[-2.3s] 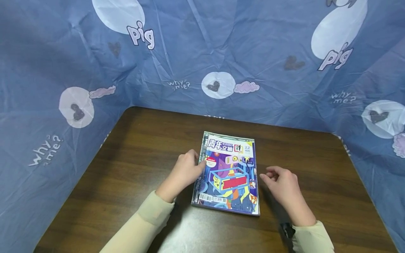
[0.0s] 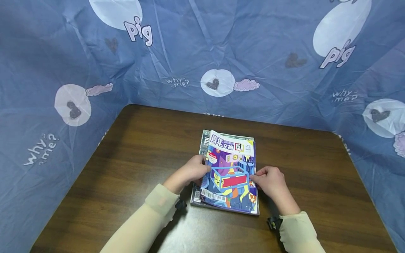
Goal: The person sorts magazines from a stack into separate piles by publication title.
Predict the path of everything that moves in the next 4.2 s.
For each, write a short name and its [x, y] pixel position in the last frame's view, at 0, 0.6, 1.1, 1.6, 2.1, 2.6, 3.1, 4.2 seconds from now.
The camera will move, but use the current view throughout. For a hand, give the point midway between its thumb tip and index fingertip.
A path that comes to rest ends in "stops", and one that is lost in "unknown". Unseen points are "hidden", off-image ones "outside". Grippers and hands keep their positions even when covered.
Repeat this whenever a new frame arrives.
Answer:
purple cartoon-cover magazine: [230, 172] [230, 170] [236, 162] [245, 161] [254, 161] [260, 162] [268, 160] [296, 162]
left hand: [208, 167] [208, 164] [212, 161] [220, 159] [229, 158] [234, 158] [241, 155] [267, 156]
right hand: [249, 174] [249, 174] [253, 167] [262, 165] [271, 165] [276, 165] [284, 164] [308, 167]

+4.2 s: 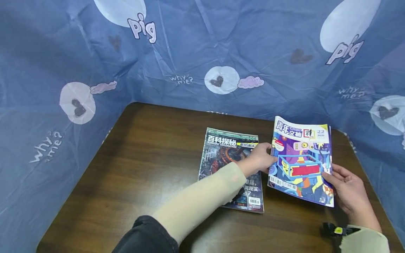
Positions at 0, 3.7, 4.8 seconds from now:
purple cartoon-cover magazine: [301, 160] [299, 152] [297, 151]
left hand: [271, 154] [272, 157] [254, 143]
right hand: [313, 165] [318, 156] [293, 146]

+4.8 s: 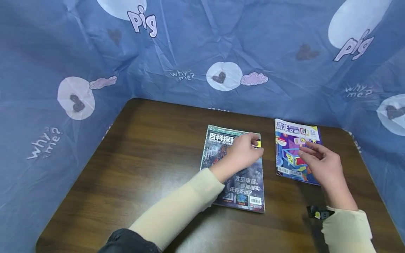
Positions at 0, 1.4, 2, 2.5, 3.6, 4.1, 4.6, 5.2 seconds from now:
dark science magazine with space station cover: [232, 167] [232, 167] [232, 167] [232, 167] [233, 167] [234, 167] [239, 166] [257, 170]
left hand: [256, 142] [194, 148] [202, 152] [203, 153] [207, 155] [208, 159] [211, 156] [225, 161]
right hand: [296, 145] [273, 157] [266, 160] [261, 165] [258, 167] [258, 167] [260, 167] [277, 170]

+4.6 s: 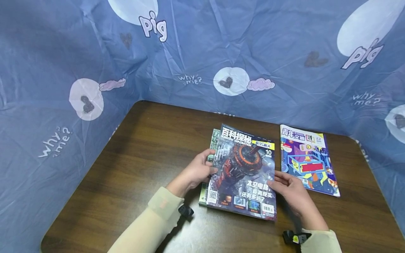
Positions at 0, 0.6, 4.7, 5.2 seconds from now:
dark science magazine with space station cover: [244, 171] [262, 176] [314, 225] [313, 226]
left hand: [216, 160] [230, 166] [279, 217] [266, 193]
right hand: [265, 173] [282, 177] unknown

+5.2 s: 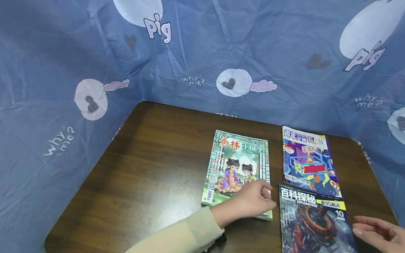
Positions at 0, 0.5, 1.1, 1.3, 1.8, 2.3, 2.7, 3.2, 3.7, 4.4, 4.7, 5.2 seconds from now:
left hand: [268, 194] [239, 161] [207, 147] [204, 148] [205, 151] [206, 152] [208, 152] [210, 156] [212, 162] [213, 158] [215, 160] [217, 164]
right hand: [347, 215] [324, 185] [296, 159] [288, 159] [280, 160] [275, 163] [271, 167] [267, 171] [262, 175] stops

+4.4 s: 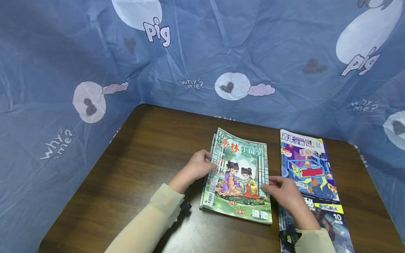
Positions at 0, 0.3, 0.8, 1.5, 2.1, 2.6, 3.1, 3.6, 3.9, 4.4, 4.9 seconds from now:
green magazine with two cartoon girls: [239, 175] [239, 175] [240, 175] [244, 166] [234, 162] [220, 159] [204, 154] [186, 150] [177, 149] [164, 148] [160, 148]
left hand: [211, 161] [213, 164] [215, 167] [215, 159] [205, 155] [192, 153] [178, 149] [161, 146] [153, 146] [142, 146] [140, 147]
right hand: [260, 179] [260, 179] [261, 179] [264, 174] [254, 168] [243, 165] [228, 160] [210, 155] [201, 154] [188, 153] [182, 154]

